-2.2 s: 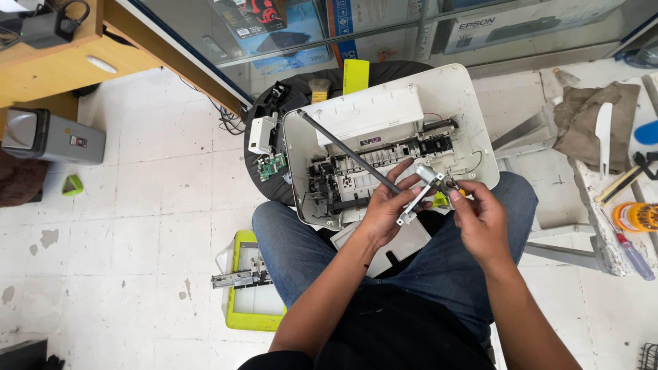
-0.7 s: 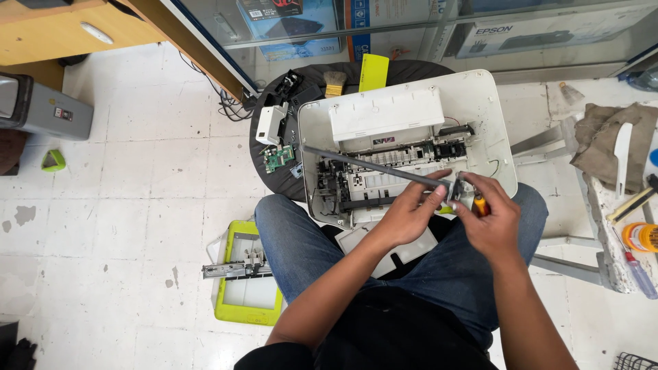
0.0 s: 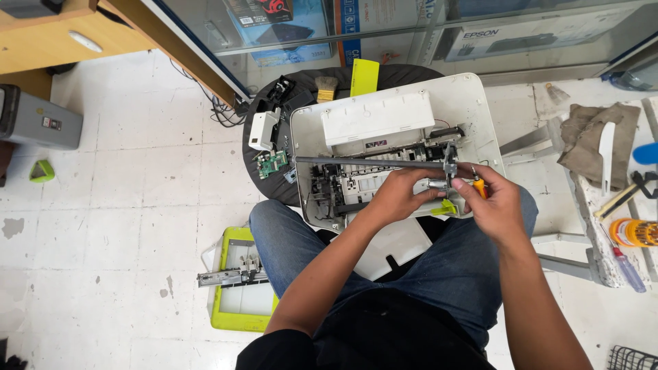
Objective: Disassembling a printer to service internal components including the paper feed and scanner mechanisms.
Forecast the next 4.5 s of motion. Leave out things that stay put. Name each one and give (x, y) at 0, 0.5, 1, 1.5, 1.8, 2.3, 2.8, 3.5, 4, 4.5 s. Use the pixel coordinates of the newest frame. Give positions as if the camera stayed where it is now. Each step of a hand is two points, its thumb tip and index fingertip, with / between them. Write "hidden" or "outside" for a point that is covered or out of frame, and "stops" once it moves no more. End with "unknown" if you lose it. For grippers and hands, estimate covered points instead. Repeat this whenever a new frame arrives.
dark feed roller shaft with gear bracket: (382, 162) (382, 166) (382, 163) (383, 165) (384, 171) (385, 175) (388, 173) (399, 173) stops
red and yellow screwdriver: (479, 186) (498, 196) (506, 214) (499, 207) (498, 209) (489, 202) (487, 206) (479, 198) (479, 199) (492, 198)
small silver motor: (437, 185) (439, 184) (439, 189) (438, 191) (438, 194) (441, 197) (445, 198) hidden hidden hidden
left hand: (442, 193)/(445, 173) (444, 193)/(441, 177) (444, 197)/(441, 177) (445, 200)/(444, 184) (445, 204)/(444, 188) (445, 206)/(444, 191) (450, 208)/(451, 193) (449, 206)/(439, 195) (451, 205)/(442, 195) (450, 204)/(443, 188)
right hand: (454, 182)/(460, 164) (491, 193)/(482, 180) (484, 210)/(485, 197) (474, 205)/(475, 194) (475, 210)/(475, 198) (476, 207)/(475, 201) (476, 206)/(477, 197) (476, 187)/(492, 200) (480, 185)/(499, 204) (493, 193)/(500, 179)

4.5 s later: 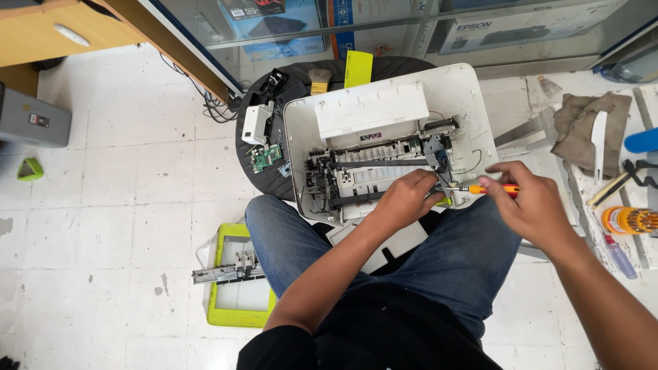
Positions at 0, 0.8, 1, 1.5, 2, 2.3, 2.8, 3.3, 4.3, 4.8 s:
dark feed roller shaft with gear bracket: (394, 162) (392, 165) (391, 164) (391, 164) (391, 162) (387, 161) (387, 161) (383, 170) (386, 176) (389, 177)
red and yellow screwdriver: (483, 189) (484, 188) (483, 187) (484, 189) (481, 197) (473, 199) (475, 199) (479, 200) (604, 152) (601, 145)
left hand: (442, 196)/(435, 180) (443, 198)/(437, 183) (443, 198)/(434, 184) (442, 198)/(435, 184) (440, 194)/(429, 182) (436, 192)/(425, 181) (433, 194)/(425, 183) (430, 201)/(421, 195) (431, 211)/(423, 201) (432, 212)/(422, 203)
right hand: (484, 183)/(491, 169) (481, 199)/(480, 186) (479, 191)/(483, 173) (482, 191)/(482, 181) (474, 209)/(476, 191) (466, 208)/(465, 185) (475, 210)/(474, 183) (485, 207)/(473, 189) (601, 152)/(604, 145) (597, 145)/(596, 145)

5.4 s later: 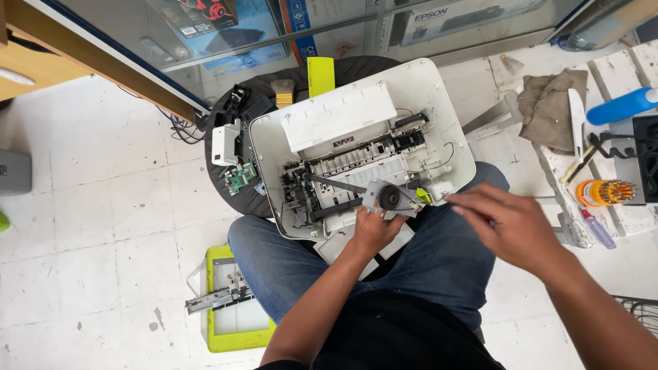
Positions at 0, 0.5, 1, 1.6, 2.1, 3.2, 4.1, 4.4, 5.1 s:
red and yellow screwdriver: (456, 203) (446, 213) (441, 211) (429, 206) hidden (450, 204) stops
right hand: (456, 215)/(445, 200) (430, 212)/(425, 203) (430, 213)/(436, 206) (429, 210)/(434, 204) (440, 207)/(442, 204) (442, 216)/(445, 189) (437, 222)/(443, 183) (436, 223)/(441, 181) (437, 222)/(435, 192)

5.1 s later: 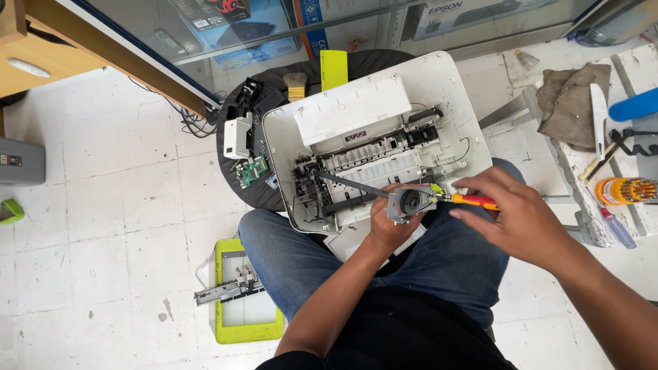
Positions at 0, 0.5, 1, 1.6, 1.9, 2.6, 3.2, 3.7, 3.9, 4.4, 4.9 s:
red and yellow screwdriver: (468, 199) (468, 203) (464, 207) (464, 209) (478, 207) (593, 139) (590, 131) (591, 126) (591, 119) (593, 121) (610, 126)
right hand: (455, 217)/(454, 187) (461, 208)/(452, 196) (459, 216)/(456, 200) (456, 218)/(446, 196) (469, 213)/(458, 188) (584, 144)/(592, 123) (581, 139)/(584, 119) (584, 129)/(585, 117) (587, 122)/(587, 113) (583, 124)/(586, 118) (593, 119)/(592, 114)

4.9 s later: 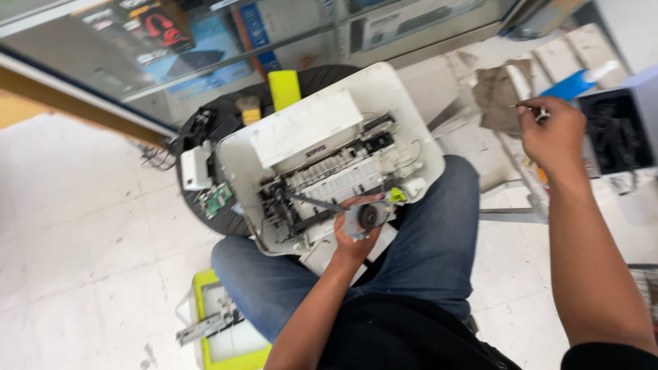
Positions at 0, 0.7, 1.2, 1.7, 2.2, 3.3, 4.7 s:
dark feed roller shaft with gear bracket: (329, 207) (330, 208) (324, 205) (328, 164) (323, 149) (303, 235) (244, 251)
red and yellow screwdriver: (539, 113) (416, 218) (413, 217) hidden hidden (410, 256) (380, 252)
small silver motor: hidden hidden hidden (355, 224) (339, 192) stops
left hand: (390, 211)/(381, 201) (388, 208)/(380, 200) (371, 204)/(369, 195) (361, 223)/(355, 211) (347, 194)/(339, 183) (273, 249)/(270, 224) (172, 315)/(183, 256)
right hand: (523, 109)/(523, 104) (384, 227)/(380, 192) (378, 224)/(374, 196) (371, 173)/(378, 140) (352, 143)/(368, 123) (375, 258)/(393, 218) (353, 236)/(353, 218)

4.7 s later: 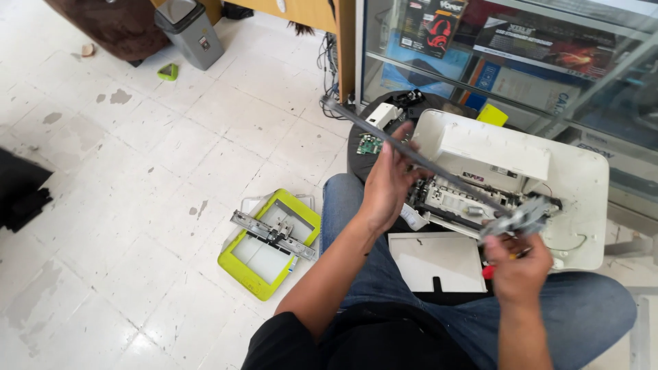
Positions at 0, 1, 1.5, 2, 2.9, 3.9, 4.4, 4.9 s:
dark feed roller shaft with gear bracket: (426, 163) (472, 205) (498, 224) (494, 218) (416, 195) (233, 213) (247, 251) (248, 244)
red and yellow screwdriver: (498, 266) (520, 258) (526, 265) (527, 271) (505, 243) (429, 257) (417, 261) (415, 262)
left hand: (385, 142)/(411, 123) (410, 195)/(409, 160) (434, 227)/(430, 202) (435, 223)/(433, 200) (415, 190)/(421, 182) (256, 232)/(256, 234) (267, 270)/(262, 267) (267, 253)/(260, 256)
right hand: (486, 236)/(500, 223) (514, 240)/(528, 206) (526, 244)/(528, 214) (536, 248)/(528, 234) (492, 224)/(493, 209) (407, 241)/(416, 224) (396, 256)/(402, 237) (403, 266)/(408, 248)

